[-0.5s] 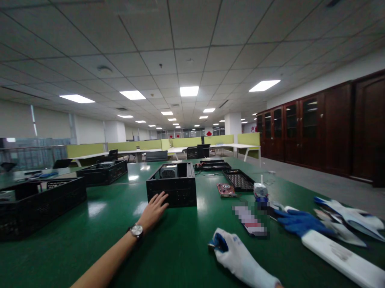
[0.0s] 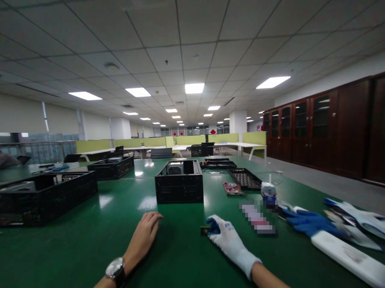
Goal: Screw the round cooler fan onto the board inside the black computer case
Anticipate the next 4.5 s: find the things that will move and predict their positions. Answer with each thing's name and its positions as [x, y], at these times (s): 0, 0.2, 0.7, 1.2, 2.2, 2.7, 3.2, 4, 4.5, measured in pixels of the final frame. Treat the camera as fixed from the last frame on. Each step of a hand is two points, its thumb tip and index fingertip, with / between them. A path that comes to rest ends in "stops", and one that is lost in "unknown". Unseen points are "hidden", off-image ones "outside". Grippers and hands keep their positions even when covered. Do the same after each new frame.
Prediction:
small square CPU chip: [205, 230] [203, 232] [197, 239] [195, 239] [194, 240] [193, 239] [194, 239] [202, 245] [201, 242]
left hand: [158, 222]/[163, 219] [166, 228]/[172, 224] [192, 241]/[196, 231] [194, 235]/[193, 239] [195, 241]/[190, 243] [196, 243]/[194, 242] [194, 239]/[195, 242] [181, 199]/[185, 191] [181, 177]/[178, 174]
right hand: [213, 234]/[206, 223] [211, 233]/[206, 222] [204, 240]/[198, 230] [200, 244]/[196, 235] [198, 245]/[196, 243] [199, 244]/[199, 244] [198, 247]/[198, 246] [205, 253]/[204, 249] [201, 256]/[199, 245]

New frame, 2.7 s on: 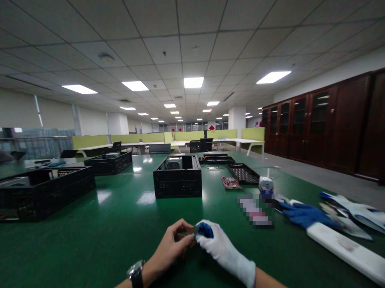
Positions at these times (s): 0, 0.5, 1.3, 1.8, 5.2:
open black computer case: [178, 178] [178, 178] [178, 178] [180, 179] [167, 228]
small square CPU chip: [192, 231] [192, 232] [201, 237] [200, 234] hidden
left hand: [195, 235]/[192, 234] [193, 231]/[194, 234] [180, 192]/[184, 185] [180, 171]/[177, 168] [58, 283]/[126, 226]
right hand: [198, 236]/[198, 236] [197, 239]/[197, 238] [204, 245]/[203, 240] [199, 248]/[198, 237] [152, 224]/[150, 213]

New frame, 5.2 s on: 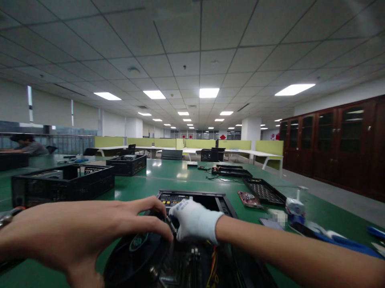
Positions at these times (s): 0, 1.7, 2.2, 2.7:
open black computer case: [192, 246] [192, 246] [192, 246] [194, 222]
round black cooler fan: [138, 250] [166, 248] [164, 255] [164, 255]
left hand: outside/[167, 238] [163, 260]/[193, 242] unknown
right hand: [177, 237]/[174, 224] [249, 262]/[237, 249] [249, 277]/[236, 253] [254, 270]/[241, 244]

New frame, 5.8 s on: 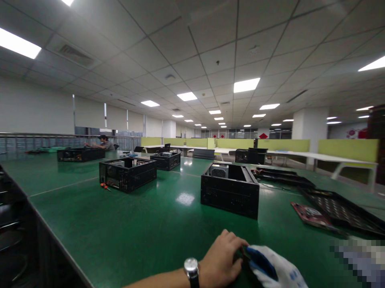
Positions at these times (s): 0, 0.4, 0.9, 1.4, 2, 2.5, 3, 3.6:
open black computer case: [230, 190] [230, 190] [230, 190] [230, 190] [228, 190] [230, 224] [242, 239] [242, 239]
round black cooler fan: [220, 206] [220, 206] [220, 206] [220, 206] [220, 206] [220, 206] [216, 221] [211, 242]
small square CPU chip: [245, 253] [242, 254] [247, 256] [252, 260] [272, 242] hidden hidden hidden
left hand: [242, 266]/[251, 248] [241, 264]/[245, 248] [244, 258]/[245, 253] [239, 230]/[242, 206] [226, 186]/[222, 182] [218, 226]/[216, 220] unknown
right hand: [255, 264]/[249, 249] [251, 276]/[239, 248] [252, 265]/[252, 264] [254, 270]/[254, 252] [273, 253]/[268, 236] [287, 244]/[282, 228] [297, 247]/[282, 244] [294, 247]/[287, 239]

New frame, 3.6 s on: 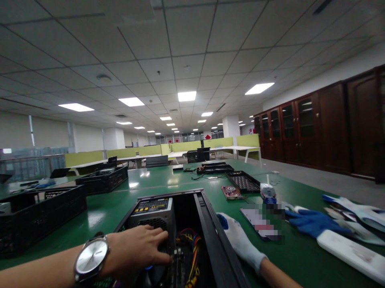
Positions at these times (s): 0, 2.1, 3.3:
round black cooler fan: [147, 262] hidden [153, 249]
right hand: [212, 226]/[210, 221] [165, 197]/[156, 194] [225, 229]/[218, 219]

